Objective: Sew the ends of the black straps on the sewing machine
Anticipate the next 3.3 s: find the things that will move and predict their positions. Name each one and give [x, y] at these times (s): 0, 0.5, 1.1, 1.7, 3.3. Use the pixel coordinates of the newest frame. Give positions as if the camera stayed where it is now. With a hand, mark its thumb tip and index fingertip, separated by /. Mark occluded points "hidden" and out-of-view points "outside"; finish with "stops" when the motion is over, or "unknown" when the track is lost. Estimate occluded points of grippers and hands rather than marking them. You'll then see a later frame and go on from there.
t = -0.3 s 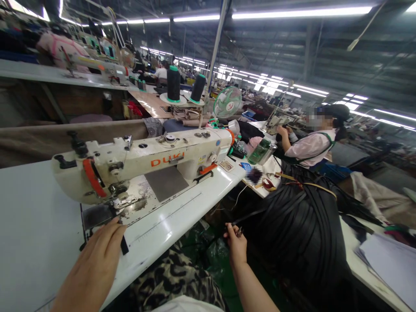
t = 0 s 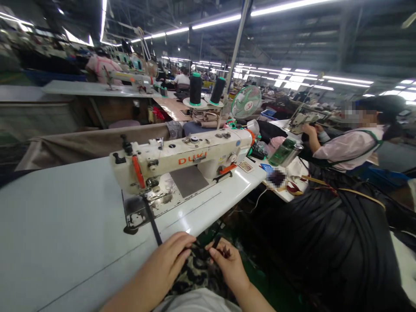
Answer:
black strap: [216, 242] [179, 263] [159, 251] [159, 251] [184, 232]
small thread snips: [224, 253] hidden hidden hidden [253, 232]
left hand: [186, 251]/[196, 240] [180, 250]/[181, 253] [120, 231]/[129, 230] [116, 231]/[126, 231] [126, 222]/[123, 224]
right hand: [210, 248]/[211, 259] outside/[198, 311] [209, 276]/[218, 280] [205, 259]/[212, 273] [238, 236]/[242, 243]

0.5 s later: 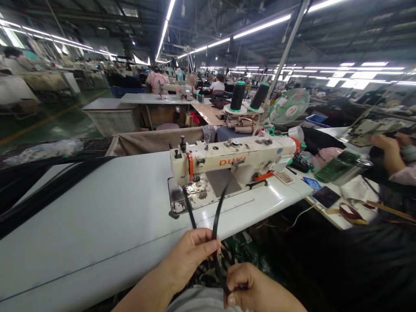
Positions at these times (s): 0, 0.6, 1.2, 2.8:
black strap: [216, 256] [198, 239] [198, 240] [220, 229]
left hand: [220, 243]/[219, 247] [174, 213]/[177, 215] [170, 212]/[173, 215] [176, 207]/[172, 209]
right hand: [226, 306]/[230, 309] [243, 280]/[249, 289] [239, 261]/[243, 280] [276, 250]/[279, 260]

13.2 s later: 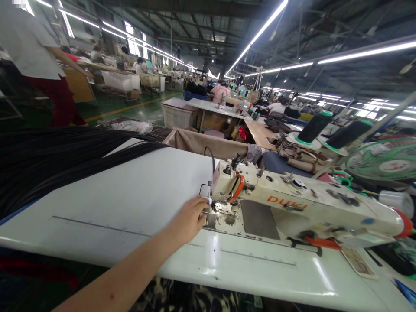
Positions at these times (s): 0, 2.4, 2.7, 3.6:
black strap: [213, 169] [213, 217] [213, 216] [165, 184]
small thread snips: hidden [220, 250] [222, 247] [193, 231]

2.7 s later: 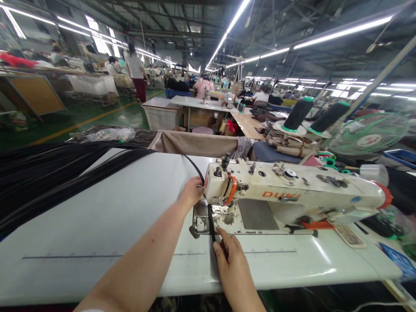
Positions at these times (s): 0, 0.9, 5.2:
black strap: [211, 218] [153, 195] [209, 209]
small thread snips: [224, 249] [191, 240] hidden
left hand: [204, 188]/[206, 189] [165, 203]/[166, 205] [212, 250]/[214, 223]
right hand: [218, 242]/[216, 227] [188, 224]/[182, 232] unknown

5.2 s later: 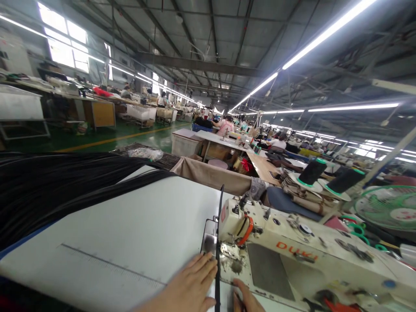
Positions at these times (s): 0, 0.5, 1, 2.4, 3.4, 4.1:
black strap: [218, 247] [216, 242] [218, 220] [221, 199] [189, 213] [193, 237]
small thread snips: hidden [240, 304] [240, 305] [240, 307] [238, 307] outside
left hand: [214, 300]/[220, 266] [216, 302]/[220, 263] [216, 284]/[219, 259] [218, 236]/[223, 230] [210, 250]/[211, 252] [214, 286]/[217, 262]

